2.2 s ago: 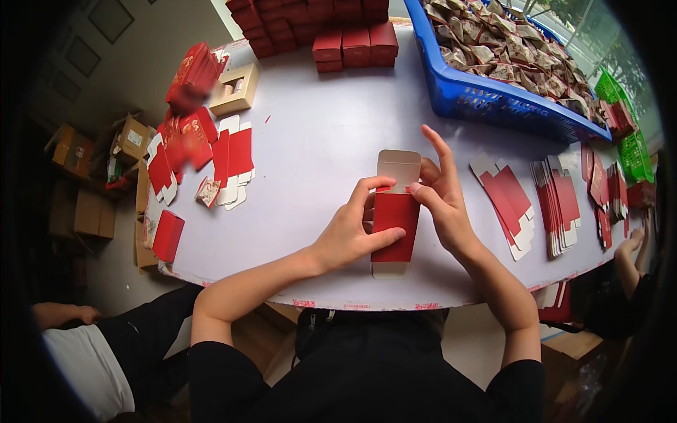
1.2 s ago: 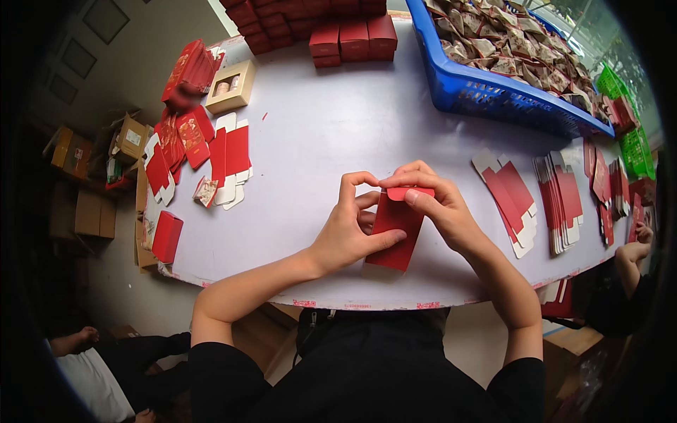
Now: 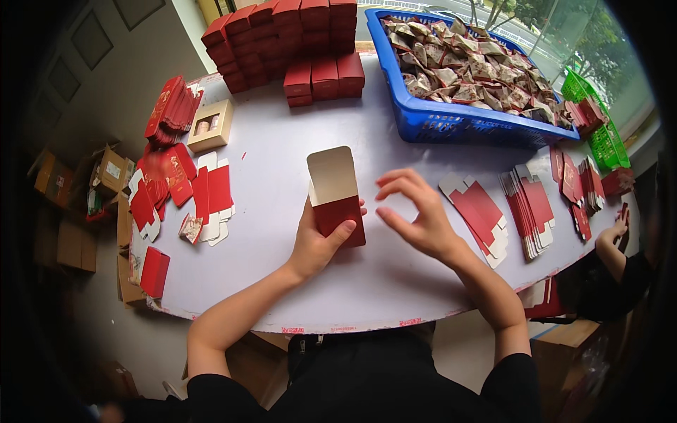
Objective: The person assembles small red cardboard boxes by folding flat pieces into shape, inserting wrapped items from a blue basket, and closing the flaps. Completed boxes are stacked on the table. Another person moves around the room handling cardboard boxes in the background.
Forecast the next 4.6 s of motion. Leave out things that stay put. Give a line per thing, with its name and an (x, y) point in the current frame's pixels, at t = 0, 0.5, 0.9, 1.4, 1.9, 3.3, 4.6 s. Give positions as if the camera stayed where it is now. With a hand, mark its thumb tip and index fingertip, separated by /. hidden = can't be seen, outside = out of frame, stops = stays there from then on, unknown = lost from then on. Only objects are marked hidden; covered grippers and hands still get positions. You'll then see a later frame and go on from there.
small red cardboard box: (338, 215) (372, 234) (380, 233) (384, 235) (384, 231) (349, 223) (325, 197)
wrapped pyramid packet: hidden hidden hidden hidden (429, 71) (338, 205) (325, 192)
left hand: (356, 220)/(342, 189) (382, 259)/(373, 221) (383, 259)/(377, 221) (389, 263)/(386, 225) (385, 256)/(378, 218) (368, 227)/(342, 198) (346, 211)/(317, 183)
right hand: (385, 207)/(389, 194) (478, 82)/(493, 69) (459, 97)/(458, 80) (414, 25)/(420, 16) (431, 74)/(421, 66) (351, 202)/(349, 195) (425, 86)/(436, 88)

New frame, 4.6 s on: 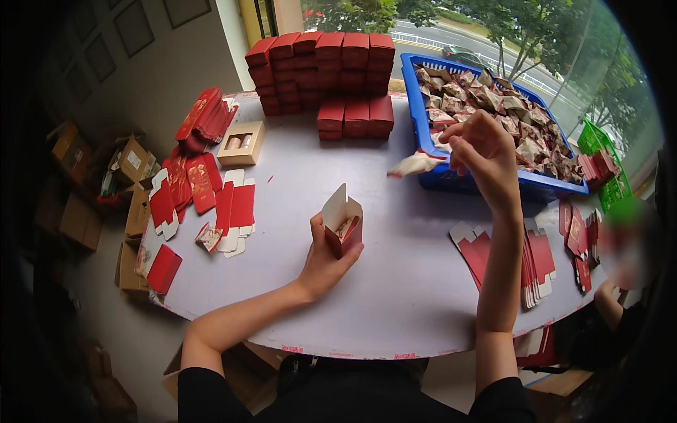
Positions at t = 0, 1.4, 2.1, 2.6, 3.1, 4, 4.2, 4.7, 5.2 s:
small red cardboard box: (343, 231) (356, 247) (369, 266) (375, 272) (376, 274) (372, 276) (380, 266) (380, 258) (378, 257)
wrapped pyramid packet: (417, 164) (358, 221) (368, 260) (378, 260) hidden hidden hidden hidden hidden
left hand: (360, 247)/(337, 216) (366, 255)/(358, 222) (381, 281)/(366, 237) (376, 283)/(371, 254) (377, 279)/(360, 247) (377, 284)/(356, 236) (370, 289)/(357, 218) (377, 293)/(373, 230) (370, 291)/(380, 232)
right hand: (449, 141)/(459, 144) (376, 207)/(375, 195) (380, 272)/(383, 265) (403, 245)/(388, 226) (388, 271)/(376, 254) (379, 275)/(368, 253) (392, 249)/(382, 231) (383, 283)/(385, 224) (383, 289)/(382, 227)

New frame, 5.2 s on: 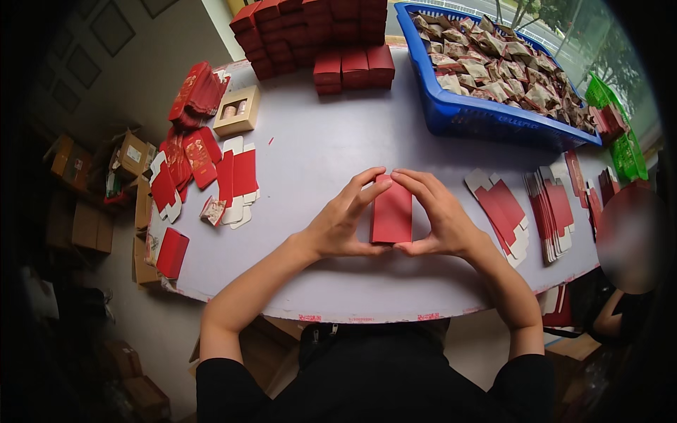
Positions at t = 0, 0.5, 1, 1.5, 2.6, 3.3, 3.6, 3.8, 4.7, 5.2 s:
small red cardboard box: (392, 210) (334, 81) (381, 48) stops
small red cardboard box: (500, 208) (500, 208) (500, 208) (500, 208) (394, 227) (390, 215) (407, 217) (404, 218) (394, 224) (403, 250)
left hand: (387, 248)/(392, 182) (369, 180)/(332, 132) (373, 184)/(356, 142) (370, 185)/(356, 146) (398, 251)/(384, 185) (360, 223)/(368, 193) (385, 245)/(375, 181) (394, 244)/(389, 202) (390, 233)/(356, 176) (399, 249)/(396, 218)
right hand: (400, 245)/(394, 176) (347, 106)/(332, 54) (387, 66)/(366, 41) (447, 212)/(434, 178) (400, 250)/(404, 211) (399, 245)/(400, 216) (408, 235)/(416, 218) (414, 220)/(420, 207) (402, 231)/(408, 179) (410, 221)/(411, 202)

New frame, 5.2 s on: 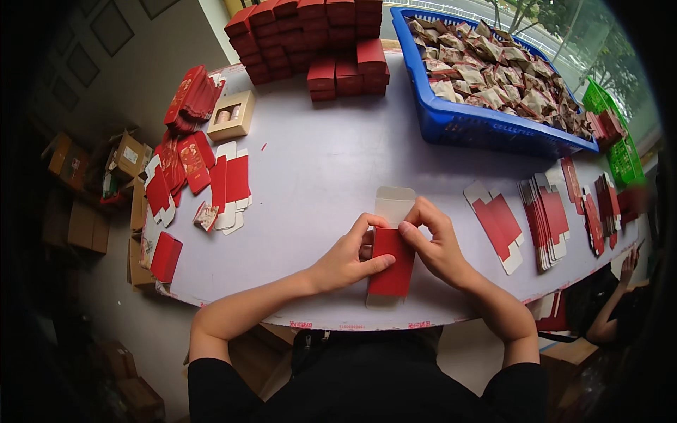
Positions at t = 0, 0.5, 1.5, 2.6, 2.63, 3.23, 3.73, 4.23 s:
small red cardboard box: (390, 261) (388, 252) (388, 255) (402, 202) (408, 187) (383, 239) (398, 247) (382, 227)
wrapped pyramid packet: hidden hidden hidden hidden hidden hidden (488, 83) (381, 178)
left hand: (390, 258)/(387, 226) (385, 248)/(373, 214) (389, 258)/(391, 223) (332, 204)/(369, 186) (317, 198)/(367, 182) (392, 265)/(397, 223) (398, 274)/(400, 239) (391, 246)/(381, 201)
right hand: (401, 230)/(402, 210) (404, 229)/(406, 212) (409, 221)/(404, 207) (431, 199)/(438, 188) (441, 188)/(445, 179) (482, 151)/(484, 144) (478, 83)/(480, 78) (384, 195)/(388, 159)

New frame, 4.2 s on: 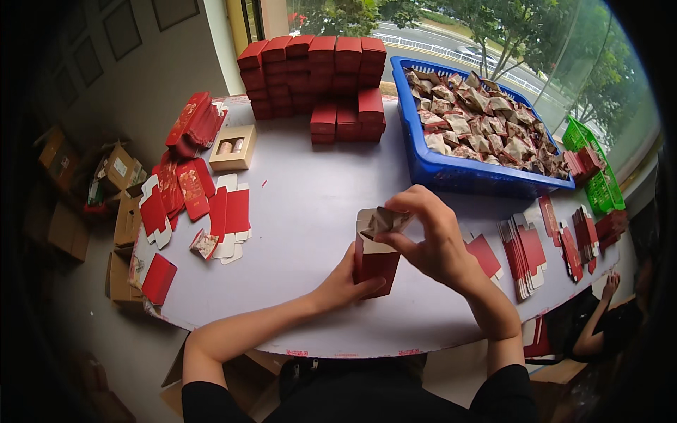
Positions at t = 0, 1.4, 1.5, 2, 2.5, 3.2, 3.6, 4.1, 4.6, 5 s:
small red cardboard box: (376, 264) (388, 267) (390, 269) (382, 272) (381, 275) (385, 284) stops
wrapped pyramid packet: hidden (410, 262) (413, 261) (393, 266) (391, 268) (389, 271) hidden hidden hidden hidden
left hand: (383, 281)/(374, 241) (390, 290)/(382, 261) (390, 292)/(383, 261) (384, 294)/(378, 257) (383, 294)/(377, 245) (385, 304)/(380, 268) (383, 299)/(365, 250) (384, 292)/(372, 244) (384, 296)/(371, 242) (386, 297)/(378, 239)
right hand: (383, 237)/(390, 206) (414, 256)/(423, 251) (414, 256)/(425, 254) (404, 263)/(400, 258) (389, 271)/(389, 256) (393, 264)/(371, 250) (393, 280)/(373, 260) (393, 256)/(378, 248) (398, 257)/(375, 248) (394, 267)/(375, 250)

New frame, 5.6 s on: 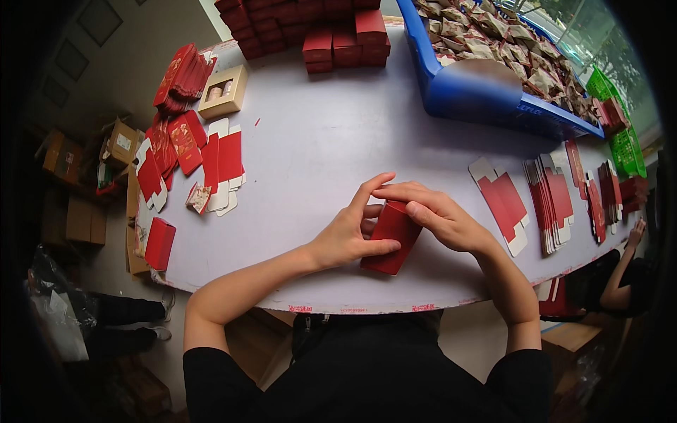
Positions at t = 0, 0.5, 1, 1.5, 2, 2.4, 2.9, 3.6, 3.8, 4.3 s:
small red cardboard box: (392, 237) (391, 228) (389, 218) (398, 222) (400, 218) (383, 203) (337, 75) (345, 28) stops
left hand: (397, 245)/(389, 175) (396, 238)/(382, 170) (393, 227)/(371, 159) (394, 265)/(381, 177) (386, 255)/(401, 196) (382, 235)/(384, 191) (368, 181)/(339, 126) (371, 191)/(362, 146) (372, 191)/(362, 145) (376, 198)/(373, 155)
right hand: (412, 207)/(380, 193) (411, 199)/(388, 185) (401, 208)/(390, 174) (405, 201)/(391, 185) (408, 193)/(395, 174) (394, 218)/(389, 156) (344, 81)/(359, 64) (343, 44)/(327, 45) (329, 50)/(320, 51) (497, 216)/(520, 167)

